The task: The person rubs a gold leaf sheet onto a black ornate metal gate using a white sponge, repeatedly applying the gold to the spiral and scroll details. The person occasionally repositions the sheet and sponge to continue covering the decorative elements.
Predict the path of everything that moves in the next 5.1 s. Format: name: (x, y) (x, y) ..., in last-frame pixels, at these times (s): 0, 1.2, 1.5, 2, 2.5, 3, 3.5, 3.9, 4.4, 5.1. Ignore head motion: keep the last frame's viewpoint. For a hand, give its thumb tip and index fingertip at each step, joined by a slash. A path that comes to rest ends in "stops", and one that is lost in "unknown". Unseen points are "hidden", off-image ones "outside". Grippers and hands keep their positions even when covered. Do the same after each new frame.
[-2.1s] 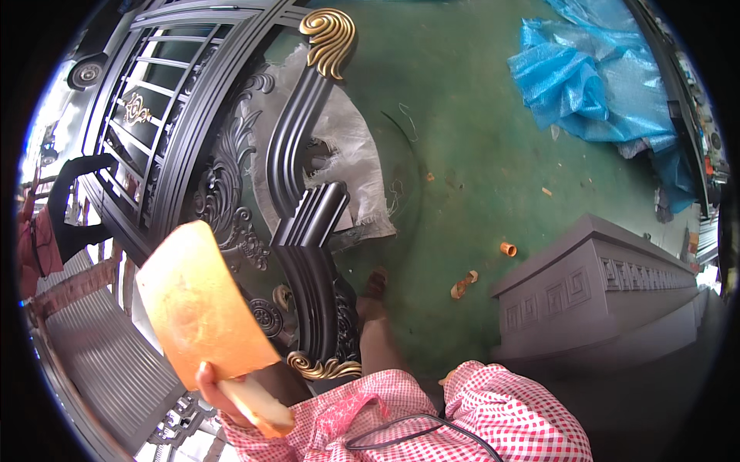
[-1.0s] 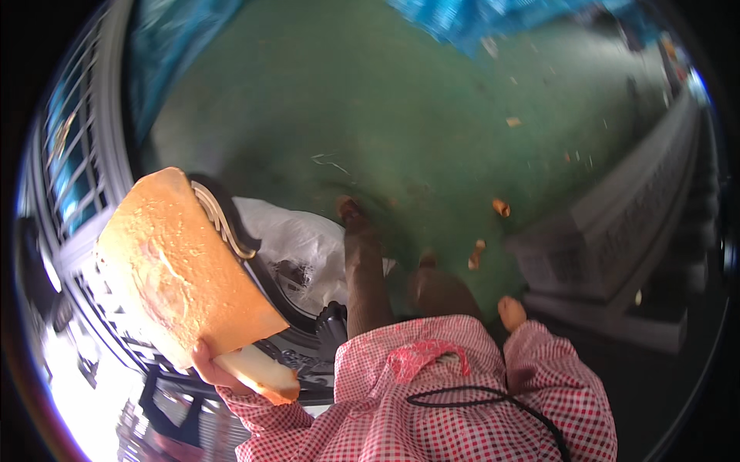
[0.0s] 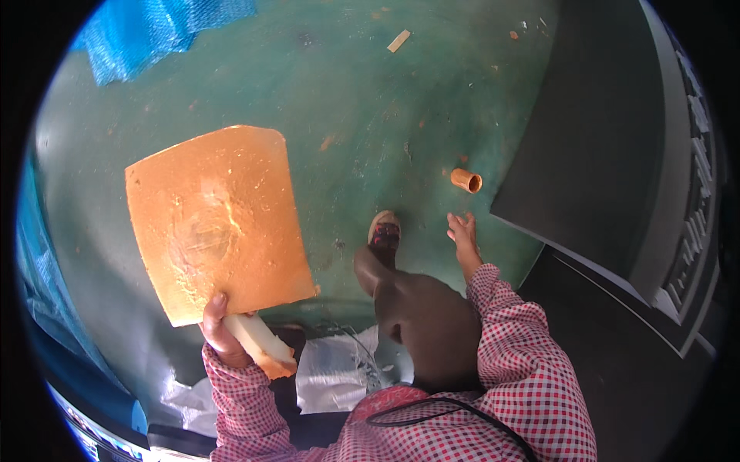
gold-coated cardboard sheet: (217, 225) (278, 144) (280, 149) (272, 150) (272, 151) (269, 151) (267, 152) (246, 149) (197, 159) (114, 209)
white sponge with gold-stained tip: (261, 344) (300, 253) (307, 258) (313, 263) (317, 265) (316, 265) (313, 267) (292, 258) (262, 260) (200, 263)
small gold paint jar: (466, 180) (414, 132) (362, 138) (316, 145) (307, 145) (305, 147) (331, 124) (421, 88) (437, 107) (350, 193)
left hand: (216, 295)/(214, 267) (279, 198)/(279, 178) (288, 203)/(287, 184) (289, 206)/(289, 185) (295, 207)/(295, 186) (293, 207)/(294, 185) (289, 207)/(289, 186) (256, 205)/(254, 182) (208, 213)/(206, 190) (131, 236)/(132, 216)
right hand: (449, 214)/(466, 213) (399, 151)/(422, 101) (359, 153)/(356, 91) (334, 145)/(308, 97) (328, 140)/(296, 101) (330, 139)/(286, 107) (317, 163)/(329, 79) (407, 106)/(427, 69) (431, 105)/(448, 100) (234, 214)/(229, 233)

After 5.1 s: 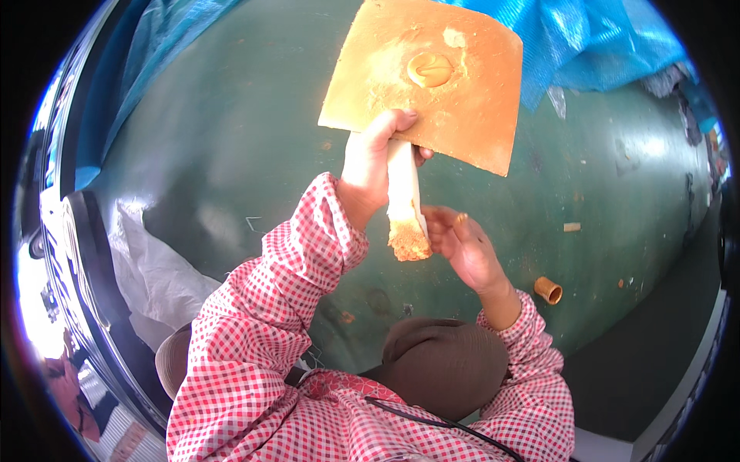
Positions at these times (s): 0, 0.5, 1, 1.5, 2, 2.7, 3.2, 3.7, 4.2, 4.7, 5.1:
gold-coated cardboard sheet: (425, 81) (306, 5) outside (132, 30) (120, 64) (100, 100) (71, 166) (58, 195) (58, 208) (50, 235) (45, 262)
white sponge with gold-stained tip: (405, 202) (310, 134) (242, 66) (135, 63) (143, 70) (128, 135) (74, 82) hidden hidden hidden (40, 154)
left hand: (408, 110)/(413, 104) (293, 31)/(310, 34) (191, 3)/outside (128, 52)/(146, 42) (122, 76)/(134, 66) (104, 111)/(116, 102) (75, 183)/(83, 171) (61, 223)/(66, 210) (62, 220)/(67, 207) (55, 237)/(60, 220) (47, 265)/(53, 248)
right hand: (461, 214)/(419, 215) (331, 148)/(315, 153) (245, 58)/(276, 41) (128, 73)/(136, 28) (141, 54)/(148, 101) (121, 127)/(140, 153) (78, 95)/(75, 76) (47, 147)/(46, 137) unknown

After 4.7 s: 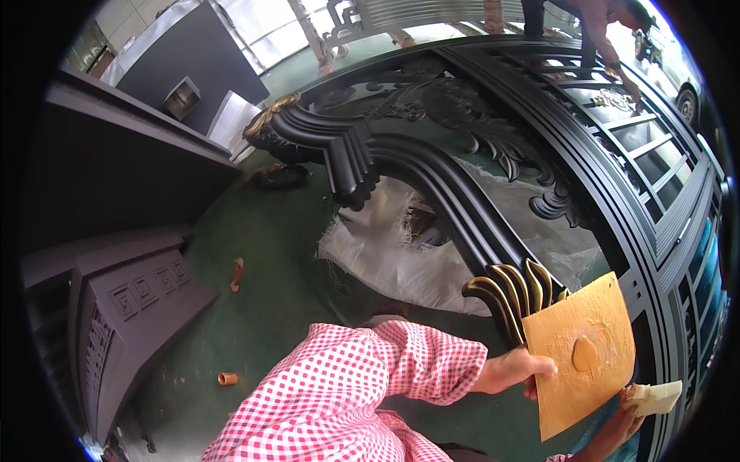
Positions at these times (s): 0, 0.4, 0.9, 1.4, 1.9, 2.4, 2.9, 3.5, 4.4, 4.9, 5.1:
gold-coated cardboard sheet: (579, 352) (561, 350) (556, 344) (552, 351) (549, 346) (509, 279) (456, 269) (457, 277) (461, 280) stops
white sponge with gold-stained tip: (654, 398) (657, 371) (640, 371) (596, 364) (579, 367) (651, 358) (633, 308) (592, 298) (588, 306) (629, 293) (609, 285)
left hand: (552, 369)/(554, 376) (538, 366)/(544, 369) (524, 370)/(531, 372) (524, 377)/(533, 376) (520, 373)/(529, 372) (460, 299)/(472, 301) (397, 294)/(412, 269) (392, 299)/(407, 269) (396, 304)/(417, 275) (399, 304)/(413, 276) (403, 305)/(421, 280)
right hand: (633, 400)/(639, 390) (639, 387)/(645, 371) (603, 387)/(621, 373) (578, 380)/(599, 370) (571, 383)/(591, 377) (630, 365)/(639, 353) (614, 321)/(623, 309) (590, 316)/(601, 303) (594, 323)/(604, 312) (610, 306)/(624, 304) (603, 300)/(617, 300)

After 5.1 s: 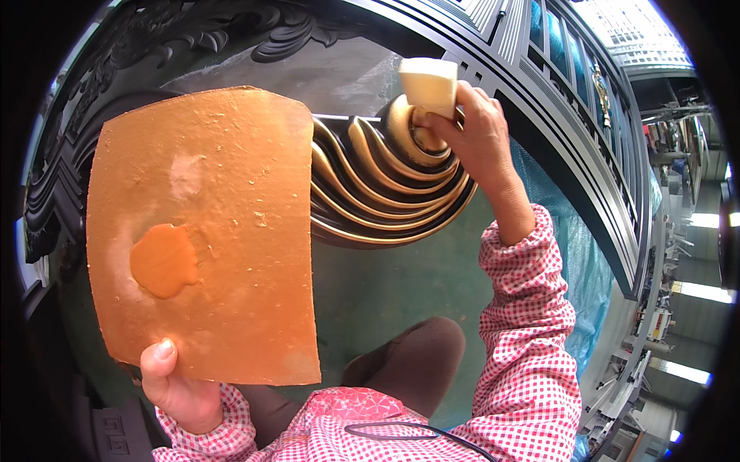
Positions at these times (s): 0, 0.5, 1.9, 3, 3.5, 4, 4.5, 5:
gold-coated cardboard sheet: (202, 233) (199, 238) hidden (212, 237) (216, 228) (223, 225) stops
white sponge with gold-stained tip: (429, 89) (456, 92) (513, 117) (454, 103) (456, 121) (454, 107) (476, 153) (440, 121)
right hand: (432, 112)/(454, 102) (449, 115)/(471, 106) (487, 122)/(486, 108) (439, 105)/(437, 90) (471, 126)/(461, 109) (467, 121)/(470, 107) (482, 169)/(482, 157) (440, 108)/(431, 96)

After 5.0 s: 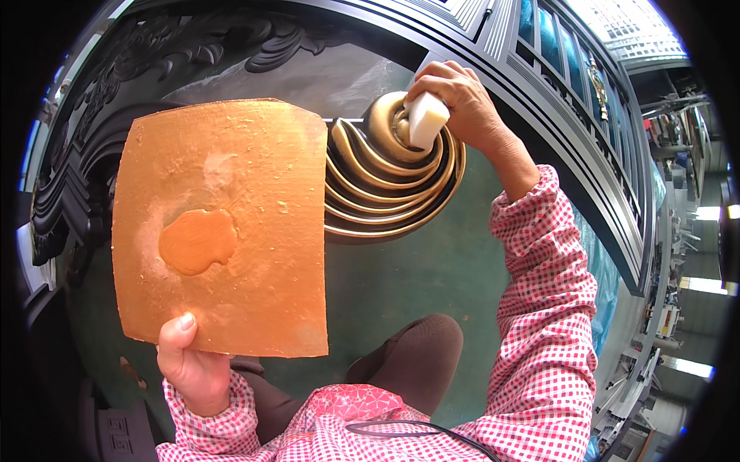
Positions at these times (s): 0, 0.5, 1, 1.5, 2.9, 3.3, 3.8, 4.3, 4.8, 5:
gold-coated cardboard sheet: (222, 225) (212, 232) (210, 235) (207, 234) (217, 226) stops
white sponge with gold-stained tip: (425, 120) (424, 124) (462, 92) (415, 130) (513, 138) (446, 140) (501, 127) (436, 100) (419, 146) (458, 107)
left hand: (179, 322)/(185, 264) (171, 329)/(173, 270) (168, 330)/(162, 271) (167, 332)/(164, 274) (171, 323)/(175, 266) (173, 318)/(177, 266) (175, 320)/(185, 266) (176, 319)/(184, 266) (178, 316)/(188, 265) (177, 318)/(189, 268)
right hand: (425, 108)/(414, 96) (426, 106)/(419, 96) (425, 100)/(429, 82) (423, 115)/(406, 97) (465, 176)/(463, 166) (458, 168)/(471, 165) (467, 158)/(473, 144) (444, 123)/(459, 113) (444, 173)/(457, 169) (450, 147)/(451, 140)

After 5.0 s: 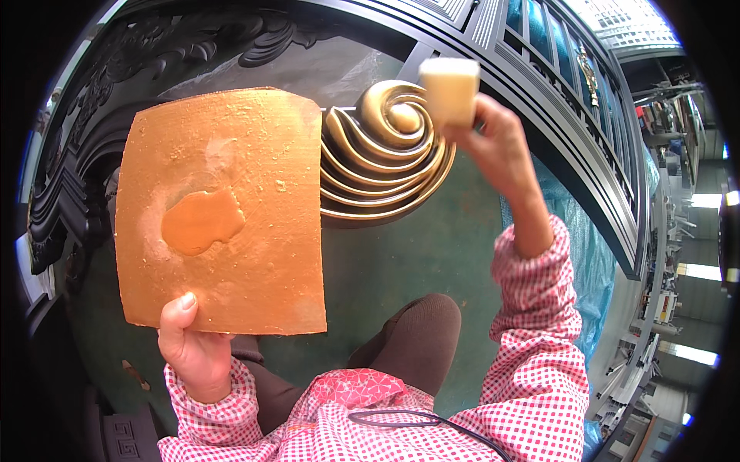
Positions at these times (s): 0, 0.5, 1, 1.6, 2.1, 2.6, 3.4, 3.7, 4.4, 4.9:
gold-coated cardboard sheet: (221, 209) (213, 213) (217, 213) (216, 212) (205, 220) (230, 214) (259, 215) (249, 215) (193, 215) (194, 216)
white sponge with gold-stained tip: (449, 94) (462, 80) (454, 84) (385, 106) (400, 97) (462, 80) (323, 263) (363, 215) (405, 161) (408, 154)
left hand: (179, 305)/(191, 255) (176, 307)/(185, 257) (178, 307)/(187, 257) (175, 298)/(181, 254) (171, 302)/(176, 261) (199, 297)/(215, 268) (239, 291)/(263, 269) (215, 288)/(240, 265) (161, 301)/(171, 258) (159, 302)/(172, 262)
right hand: (442, 132)/(443, 125) (445, 118)/(455, 111) (442, 118)/(450, 105) (396, 134)/(405, 124) (408, 126)/(420, 114) (441, 118)/(442, 105) (362, 229)/(362, 197) (380, 213)/(367, 184) (427, 144)/(409, 130) (428, 141)/(419, 127)

